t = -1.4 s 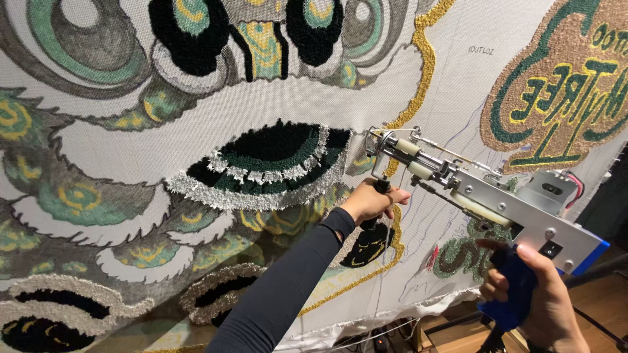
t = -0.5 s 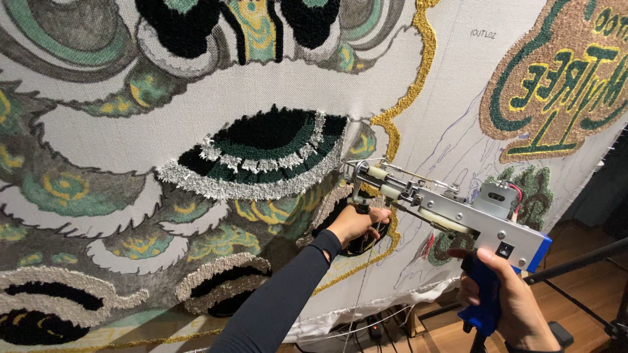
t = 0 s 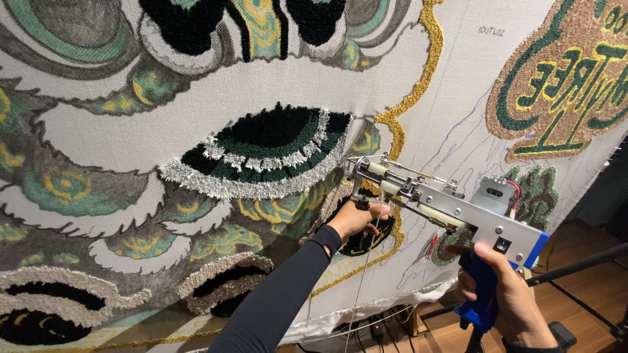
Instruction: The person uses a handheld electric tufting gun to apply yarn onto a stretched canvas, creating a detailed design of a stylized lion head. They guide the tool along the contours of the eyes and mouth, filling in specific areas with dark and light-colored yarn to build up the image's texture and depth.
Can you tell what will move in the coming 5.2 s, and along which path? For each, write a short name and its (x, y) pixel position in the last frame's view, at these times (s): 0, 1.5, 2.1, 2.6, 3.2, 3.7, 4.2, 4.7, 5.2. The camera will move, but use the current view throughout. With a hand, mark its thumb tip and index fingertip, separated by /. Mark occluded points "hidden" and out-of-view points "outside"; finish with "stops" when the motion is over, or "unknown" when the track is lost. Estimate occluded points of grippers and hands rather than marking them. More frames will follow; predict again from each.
silver tufting gun with blue handle: (457, 211) (426, 188) (429, 177) (434, 169) (441, 163) (479, 181) (496, 206) (468, 221) (465, 220)
left hand: (386, 208)/(385, 211) (362, 176)/(356, 183) (362, 168)/(358, 176) (366, 158)/(362, 162) (369, 155)/(366, 164) (395, 175)/(398, 178) (406, 193)/(407, 192) (392, 212)/(396, 213) (393, 212)/(391, 219)
right hand: (481, 247)/(449, 252) (432, 220)/(419, 237) (437, 208)/(425, 225) (443, 201)/(425, 219) (450, 197)/(427, 212) (502, 227)/(464, 225) (522, 251)/(473, 244) (493, 262)/(458, 262) (488, 260)/(456, 262)

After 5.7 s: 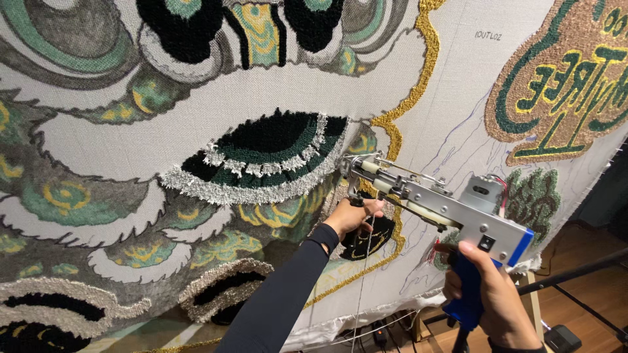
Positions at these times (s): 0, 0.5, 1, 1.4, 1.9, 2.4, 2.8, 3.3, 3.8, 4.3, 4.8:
silver tufting gun with blue handle: (446, 210) (429, 196) (433, 189) (436, 182) (440, 172) (447, 164) (460, 173) (497, 199) (490, 228) (474, 228) (464, 218)
left hand: (381, 203)/(380, 204) (367, 193)/(367, 194) (367, 183)/(366, 184) (368, 176)/(368, 176) (369, 165)/(367, 168) (371, 157)/(370, 159) (385, 169)/(372, 174) (402, 193)/(407, 191) (398, 212)/(401, 206) (387, 221)/(391, 220) (385, 211)/(383, 216)
right hand: (464, 243)/(458, 262) (435, 231)/(422, 246) (441, 220)/(429, 240) (443, 213)/(431, 232) (451, 205)/(433, 223) (459, 196)/(436, 215) (478, 211)/(441, 217) (523, 246)/(475, 242) (518, 273)/(477, 270) (501, 269)/(490, 282) (489, 256)/(463, 266)

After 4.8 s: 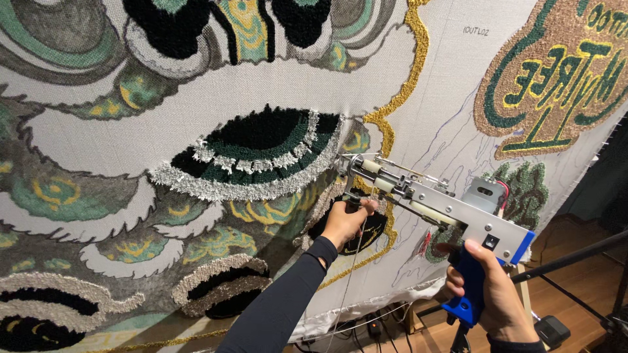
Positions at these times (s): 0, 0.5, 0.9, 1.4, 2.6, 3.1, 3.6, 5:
silver tufting gun with blue handle: (449, 209) (422, 192) (420, 186) (423, 177) (433, 157) (469, 175) (484, 196) (439, 192)
left hand: (375, 203)/(373, 209) (359, 191)/(355, 193) (356, 185)/(353, 183) (359, 175)/(353, 173) (366, 154)/(358, 151) (386, 173)/(387, 172) (398, 191)/(396, 187) (375, 195)/(373, 193)
right hand: (472, 244)/(448, 254) (429, 225)/(419, 236) (424, 217)/(415, 234) (429, 205)/(420, 222) (444, 188)/(421, 205) (491, 215)/(450, 219) (512, 238)/(467, 238) (454, 226)/(442, 239)

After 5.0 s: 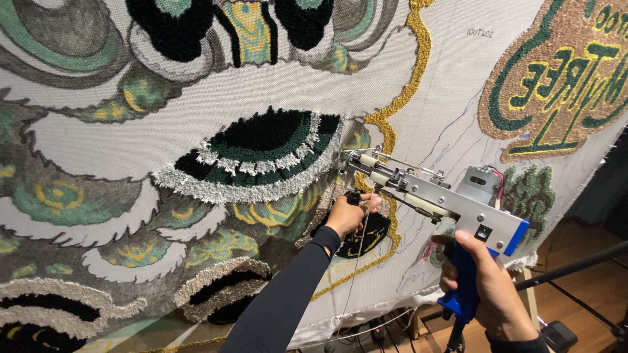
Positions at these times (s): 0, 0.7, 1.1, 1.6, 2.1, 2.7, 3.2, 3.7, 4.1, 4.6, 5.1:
silver tufting gun with blue handle: (444, 199) (424, 193) (428, 183) (433, 172) (434, 162) (469, 182) (496, 211) (474, 217) (467, 213) (439, 195) (430, 188)
left hand: (379, 200)/(377, 198) (365, 186)/(360, 185) (365, 179)/(363, 176) (361, 174)/(361, 171) (368, 158)/(366, 159) (390, 176)/(391, 178) (406, 200)/(405, 198) (393, 214)/(392, 216) (392, 210)/(389, 215) (376, 194)/(374, 189) (368, 187)/(367, 181)
right hand: (460, 234)/(448, 247) (434, 223)/(427, 234) (439, 214)/(423, 233) (441, 204)/(424, 223) (444, 194)/(424, 213) (492, 224)/(453, 225) (520, 256)/(477, 254) (500, 261)/(464, 264) (490, 251)/(459, 256) (456, 231)/(446, 246) (438, 218)/(430, 235)

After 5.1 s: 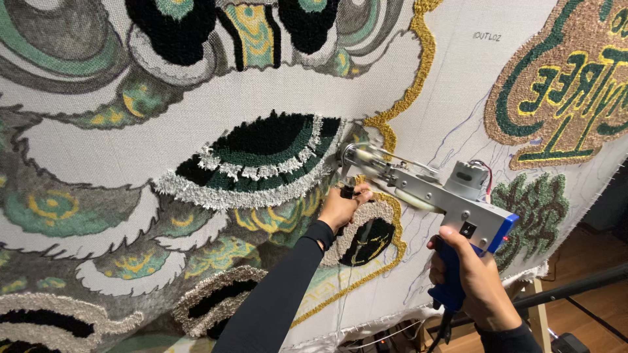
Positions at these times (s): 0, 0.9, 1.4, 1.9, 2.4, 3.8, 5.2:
silver tufting gun with blue handle: (436, 197) (443, 180) (449, 174) (477, 189) (510, 215) (459, 201) (444, 190)
left hand: (371, 194)/(370, 188) (374, 178)/(370, 171) (378, 171)/(374, 163) (395, 180)/(397, 179) (414, 203)/(412, 201) (386, 201)/(385, 197) (376, 184)/(375, 179)
right hand: (445, 230)/(436, 247) (454, 214)/(440, 231) (461, 210)/(439, 227) (502, 230)/(460, 234) (540, 265)/(490, 260) (481, 238)/(449, 248) (457, 222)/(438, 241)

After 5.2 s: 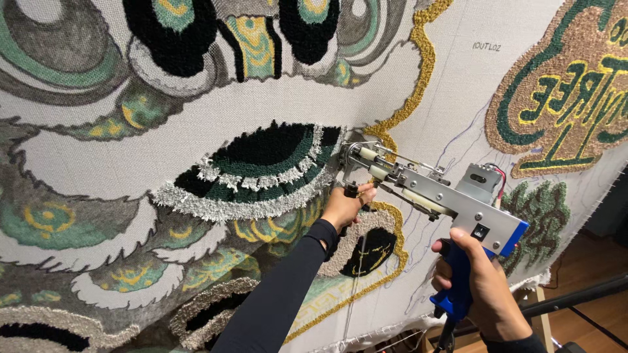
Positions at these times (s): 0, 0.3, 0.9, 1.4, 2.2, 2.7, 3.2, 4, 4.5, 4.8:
silver tufting gun with blue handle: (443, 198) (446, 189) (450, 177) (486, 201) (355, 250) (377, 254) (477, 148) (395, 164) (485, 188) (518, 208)
left hand: (375, 192)/(373, 186) (375, 185)/(373, 180) (376, 175)/(374, 171) (396, 192)/(398, 190) (289, 276)/(296, 271) (299, 272)/(304, 270) (360, 177)/(373, 183) (299, 185)/(309, 195) (386, 194)/(391, 191) (405, 216)/(403, 215)
right hand: (455, 231)/(437, 250) (459, 223)/(443, 239) (464, 214)/(440, 231) (513, 246)/(469, 246) (423, 177)/(402, 168) (406, 207)/(378, 212) (443, 332)/(458, 328) (536, 206)/(517, 171) (551, 221)/(517, 246) (584, 257)/(551, 272)

